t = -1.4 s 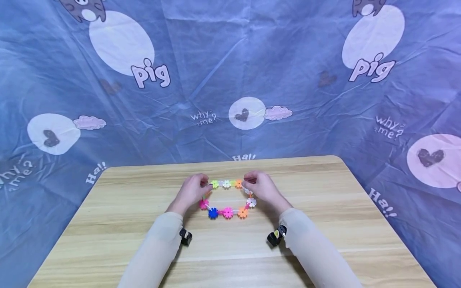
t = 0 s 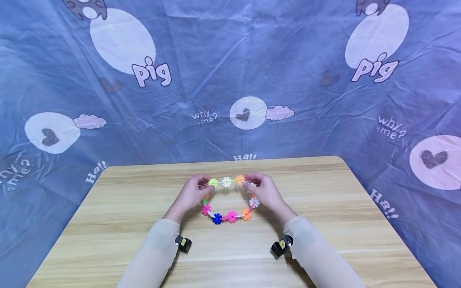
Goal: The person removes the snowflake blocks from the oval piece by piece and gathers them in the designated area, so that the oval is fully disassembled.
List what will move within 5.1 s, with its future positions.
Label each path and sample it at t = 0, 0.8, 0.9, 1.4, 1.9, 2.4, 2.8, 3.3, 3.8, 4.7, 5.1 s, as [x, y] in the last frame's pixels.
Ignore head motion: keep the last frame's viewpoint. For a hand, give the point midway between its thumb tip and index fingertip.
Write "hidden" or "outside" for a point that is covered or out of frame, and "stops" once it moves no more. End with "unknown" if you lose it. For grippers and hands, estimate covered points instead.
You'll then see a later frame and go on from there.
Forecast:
oval ring of colorful snowflake blocks: [230, 215] [230, 216] [231, 216] [229, 219] [228, 216] [226, 212] [225, 211] stops
left hand: [216, 185] [217, 184] [217, 185] [225, 186] [231, 187] stops
right hand: [249, 182] [245, 181] [245, 182] [243, 183] [242, 185] [243, 186] [240, 188] stops

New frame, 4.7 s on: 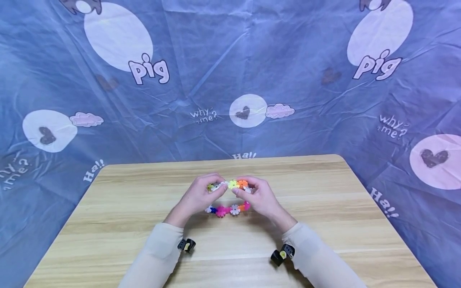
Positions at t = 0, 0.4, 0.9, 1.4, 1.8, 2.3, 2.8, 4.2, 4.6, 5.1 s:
left hand: [232, 189] [232, 188] [230, 188] [227, 180] [229, 177] [230, 174] [229, 172] [236, 188] [234, 187] [233, 185]

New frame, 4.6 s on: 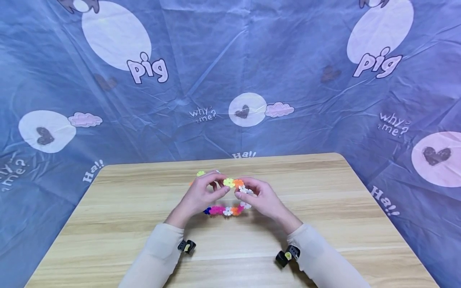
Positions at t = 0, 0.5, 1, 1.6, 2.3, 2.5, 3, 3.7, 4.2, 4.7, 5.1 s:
yellow snowflake block: [228, 182] [230, 183] [229, 184] [228, 185] [228, 184] [227, 184] [226, 184] [224, 184] [221, 187] [211, 189] [204, 188]
left hand: [233, 187] [233, 184] [235, 191] [234, 191] [233, 191] [232, 191] [234, 192] [231, 189] [223, 197] [215, 196] [205, 189]

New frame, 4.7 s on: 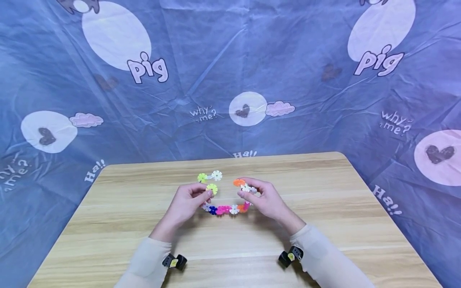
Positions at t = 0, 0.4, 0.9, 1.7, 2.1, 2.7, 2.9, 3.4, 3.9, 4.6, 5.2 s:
yellow snowflake block: [212, 189] [205, 188] [193, 186] [174, 187] [162, 186] [154, 188] [152, 190] stops
left hand: [215, 195] [206, 188] [193, 188] [173, 187] [161, 187] [152, 190] [150, 192] [148, 193] [146, 194] [166, 186] [190, 186]

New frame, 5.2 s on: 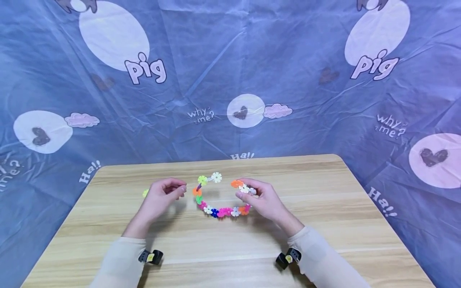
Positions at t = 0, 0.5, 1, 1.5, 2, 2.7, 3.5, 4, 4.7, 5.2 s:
orange snowflake block: [237, 184] [235, 185] [229, 186] [225, 187] [222, 186] [219, 187] [219, 187] [216, 186] [211, 185] [201, 181]
left hand: [188, 188] [208, 192] [225, 189] [225, 192] [224, 191] [226, 191] [226, 191] [226, 192] [217, 188] [203, 183]
right hand: [241, 189] [239, 190] [234, 192] [232, 192] [233, 192] [230, 193] [227, 194] [227, 194] [231, 192] [232, 191]

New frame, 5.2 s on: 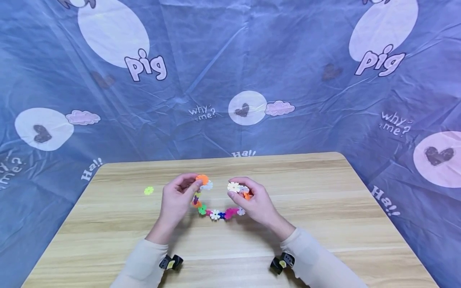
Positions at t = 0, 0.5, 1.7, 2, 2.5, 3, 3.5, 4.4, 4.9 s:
orange snowflake block: [202, 179] [188, 179] [165, 179] [162, 181] [160, 186] [160, 188] [159, 188] hidden hidden
left hand: [204, 181] [187, 179] [163, 180] [161, 182] [159, 186] [158, 189] [157, 189] [167, 185] [191, 185]

